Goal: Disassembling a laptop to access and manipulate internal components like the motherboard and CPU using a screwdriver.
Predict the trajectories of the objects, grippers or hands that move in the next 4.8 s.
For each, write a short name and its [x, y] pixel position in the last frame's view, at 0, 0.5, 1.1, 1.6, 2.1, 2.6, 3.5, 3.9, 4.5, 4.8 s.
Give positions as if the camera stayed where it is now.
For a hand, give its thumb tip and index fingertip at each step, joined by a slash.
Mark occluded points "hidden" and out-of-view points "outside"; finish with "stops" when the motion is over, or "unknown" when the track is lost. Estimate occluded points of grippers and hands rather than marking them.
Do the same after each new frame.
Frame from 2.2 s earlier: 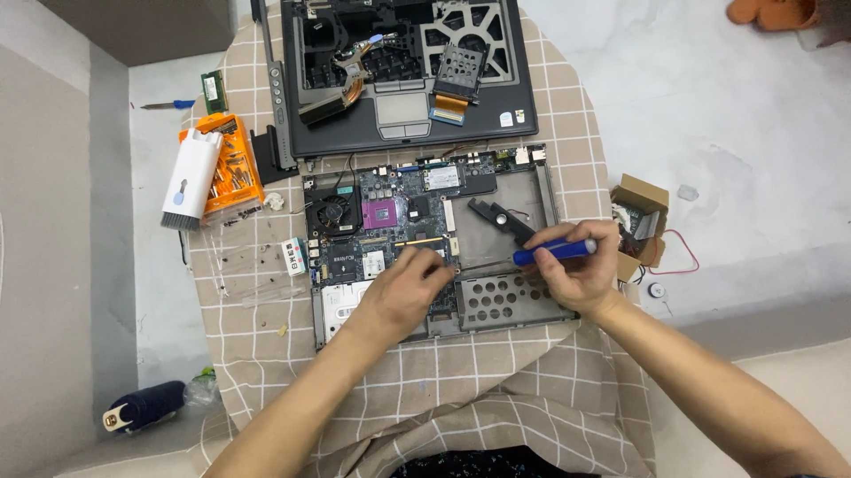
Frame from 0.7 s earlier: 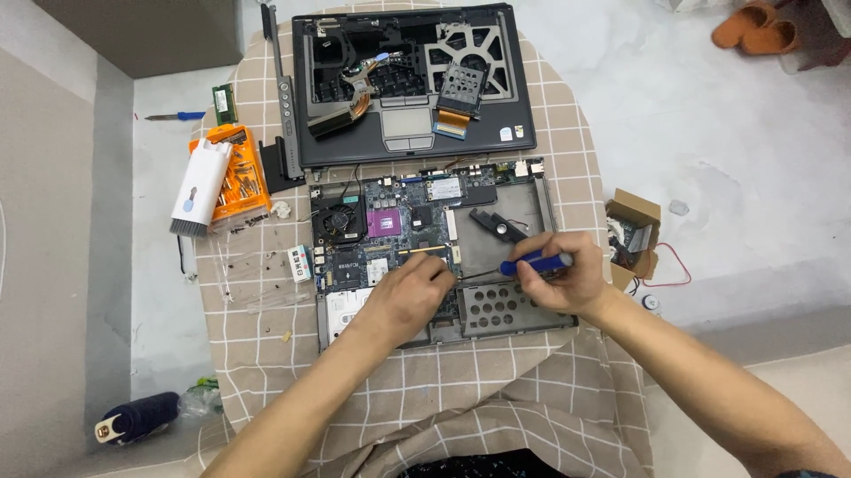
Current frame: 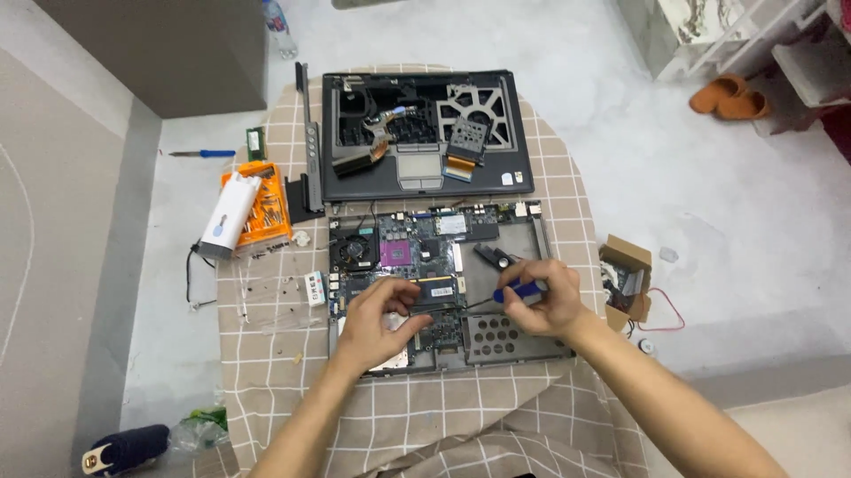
blue-handled screwdriver: [517, 291] [514, 295] [516, 293] [516, 287] [517, 289] [516, 293] [514, 297] [515, 296] [503, 302] [505, 299]
metal tweezers: [433, 308] [436, 321] [437, 318] [440, 310] [441, 307] [440, 296] [449, 286] [455, 282] [478, 310] [489, 324]
left hand: [431, 321]/[418, 291] [443, 348]/[432, 282] [430, 328]/[429, 295] [431, 313]/[433, 307] [430, 305]/[434, 299] [414, 290]/[417, 287] [434, 270]/[437, 265] [444, 268]/[445, 264] [510, 277]/[503, 280] [508, 276]/[501, 281]
right hand: [504, 287]/[524, 286] [501, 290]/[517, 291] [501, 288]/[521, 288] [505, 280]/[524, 280] [505, 281]/[525, 282] [505, 284]/[525, 285] [501, 290]/[523, 293] [504, 289]/[524, 293] [474, 293]/[489, 296] [479, 294]/[494, 296]

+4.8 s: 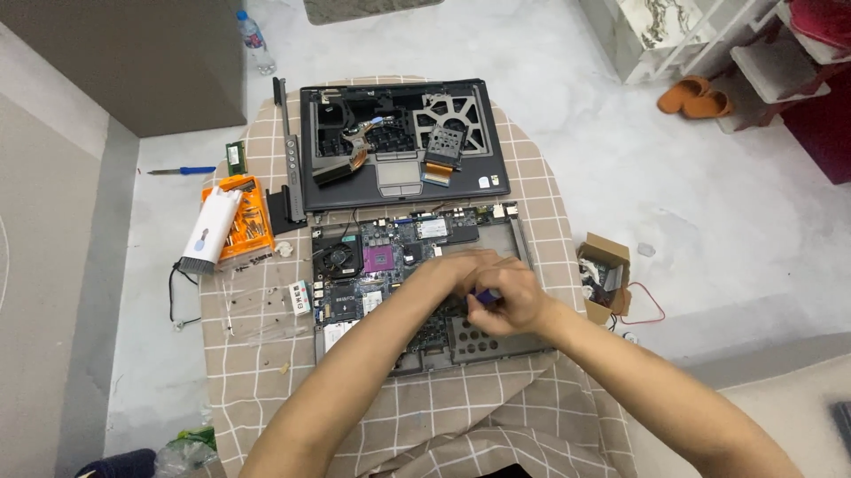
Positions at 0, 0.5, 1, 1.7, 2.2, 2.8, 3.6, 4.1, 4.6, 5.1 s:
blue-handled screwdriver: [485, 297] [478, 307] [500, 281] [561, 232] [549, 232] [549, 236] [549, 181] [557, 161] [554, 162] [548, 161]
metal tweezers: [473, 326] [492, 347] [477, 336] [464, 267] [456, 221] [440, 196] [417, 161] [440, 165] [457, 182] [456, 178]
black laptop speaker module: [479, 263] [479, 263] [479, 263] [479, 263] [479, 263] [484, 279] [408, 345] stops
left hand: [490, 276]/[484, 281] [496, 278]/[490, 286] [473, 283]/[481, 288] [485, 320]/[485, 317] [442, 229]/[448, 203] [464, 280]/[464, 264] [416, 171]/[394, 160] [453, 177]/[437, 172] [465, 188]/[456, 185] [467, 183]/[456, 182]
right hand: [460, 294]/[475, 295] [455, 300]/[468, 303] [481, 278]/[497, 272] [562, 210]/[569, 206] [550, 215]/[547, 201] [554, 221]/[553, 204] [562, 164]/[566, 170] [579, 140]/[560, 151] [552, 140]/[546, 154] [544, 141]/[537, 156]

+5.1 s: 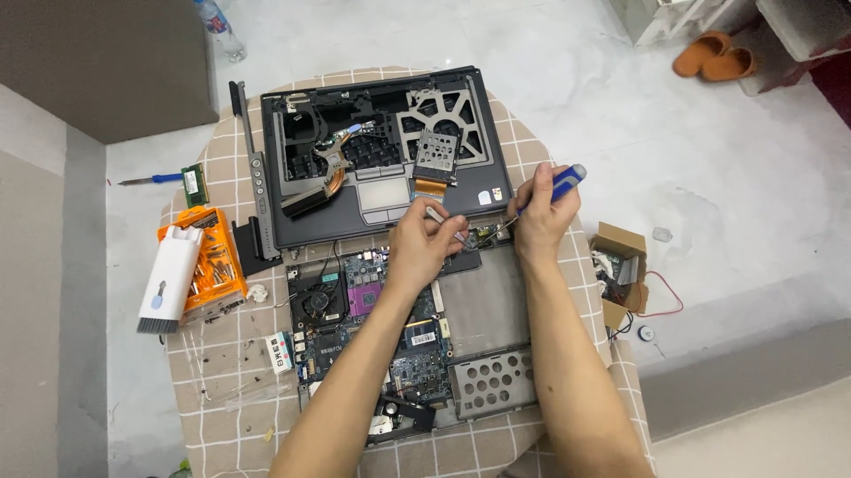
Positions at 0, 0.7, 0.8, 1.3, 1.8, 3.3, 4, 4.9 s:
blue-handled screwdriver: [558, 186] [562, 184] [560, 183] [554, 184] [547, 190] [523, 185] stops
metal tweezers: [445, 224] [445, 225] [443, 224] [453, 226] [453, 230] hidden [436, 253] [436, 253]
left hand: [460, 219]/[448, 215] [457, 218]/[448, 217] [456, 217]/[447, 216] [462, 220]/[454, 221] [466, 236]/[452, 228] [441, 252]/[439, 223] [390, 268]/[347, 249] [370, 294]/[340, 258]
right hand: [553, 162]/[545, 179] [558, 160]/[550, 177] [554, 160]/[546, 177] [546, 163]/[537, 181] [530, 168]/[523, 194] [507, 164]/[512, 179] stops

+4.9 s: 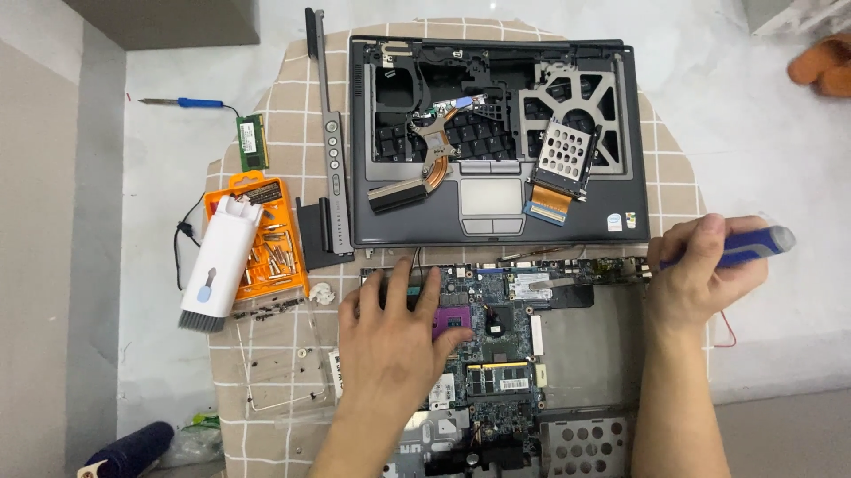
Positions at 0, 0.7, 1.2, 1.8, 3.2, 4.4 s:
blue-handled screwdriver: [738, 248] [737, 252] [736, 252] [556, 391] [391, 290] [402, 296]
metal tweezers: [553, 283] [553, 283] [538, 303] hidden hidden hidden
left hand: [469, 329]/[431, 273] [436, 278]/[433, 277] [563, 338]/[579, 314] outside/[527, 417] [390, 299]/[381, 261] [404, 305]/[402, 267]
right hand: [717, 217]/[714, 232] [718, 217]/[698, 240] [715, 218]/[690, 245] [530, 376]/[550, 367] [443, 308]/[443, 271] [445, 310]/[445, 273]

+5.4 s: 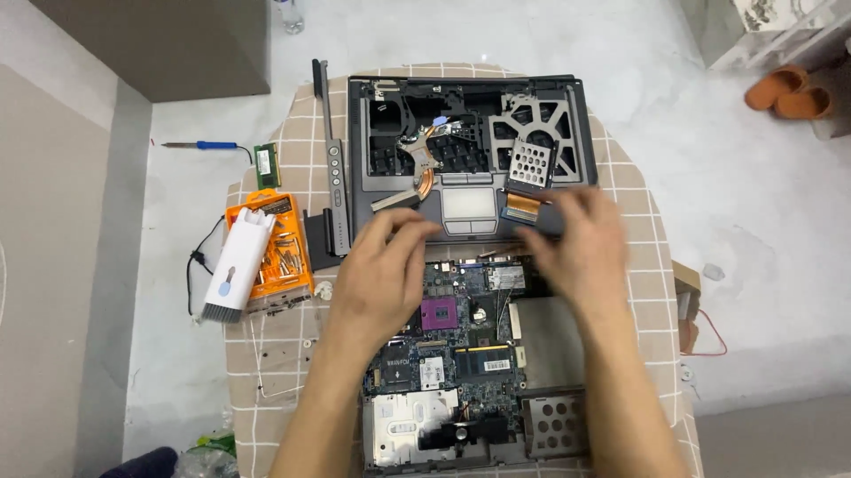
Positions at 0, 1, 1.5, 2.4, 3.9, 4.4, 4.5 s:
blue-handled screwdriver: hidden [387, 267] [391, 268] hidden [417, 235] [403, 236] [406, 239]
left hand: [415, 239]/[438, 229] [391, 273]/[390, 255] [395, 275]/[392, 252] [464, 211]/[460, 182] [441, 237]/[445, 179] [427, 237]/[432, 184] [424, 242]/[437, 181]
right hand: [526, 234]/[541, 197] [453, 275]/[440, 253] [433, 275]/[427, 256] [438, 252]/[457, 257] [429, 306]/[427, 271] [430, 324]/[423, 277] [429, 324]/[423, 273]

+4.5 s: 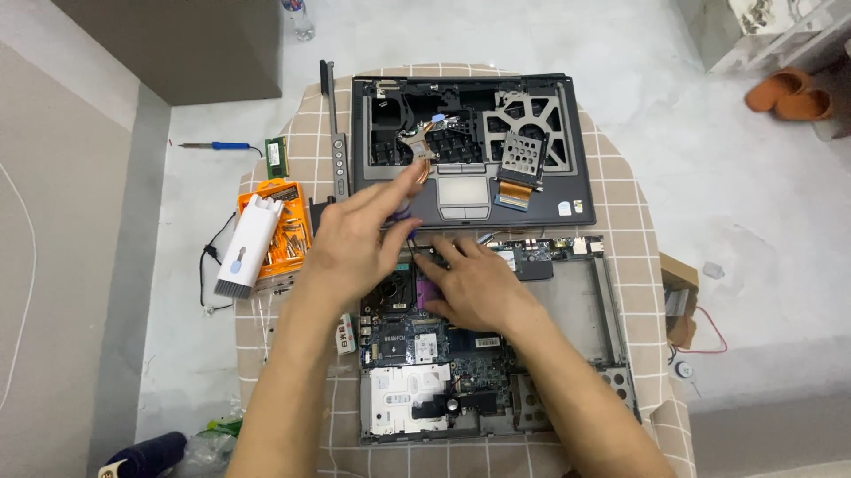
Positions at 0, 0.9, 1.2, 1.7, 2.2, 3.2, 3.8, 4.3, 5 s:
blue-handled screwdriver: [402, 215] [437, 214] [448, 214] [422, 216] [342, 224] [386, 230] [406, 225] [405, 245] [403, 277]
left hand: [418, 219]/[428, 163] [423, 227]/[439, 184] [438, 223]/[462, 196] [426, 227]/[449, 186] [364, 222]/[326, 176] [404, 232]/[394, 198] [414, 237]/[422, 208] [424, 227]/[443, 195] [424, 282]/[404, 254]
right hand: [425, 305]/[421, 259] [428, 296]/[423, 263] [426, 308]/[421, 256] [428, 312]/[428, 257] [415, 314]/[418, 256] [430, 307]/[429, 257] [435, 305]/[432, 252] [440, 259]/[442, 244] [446, 252]/[449, 231]

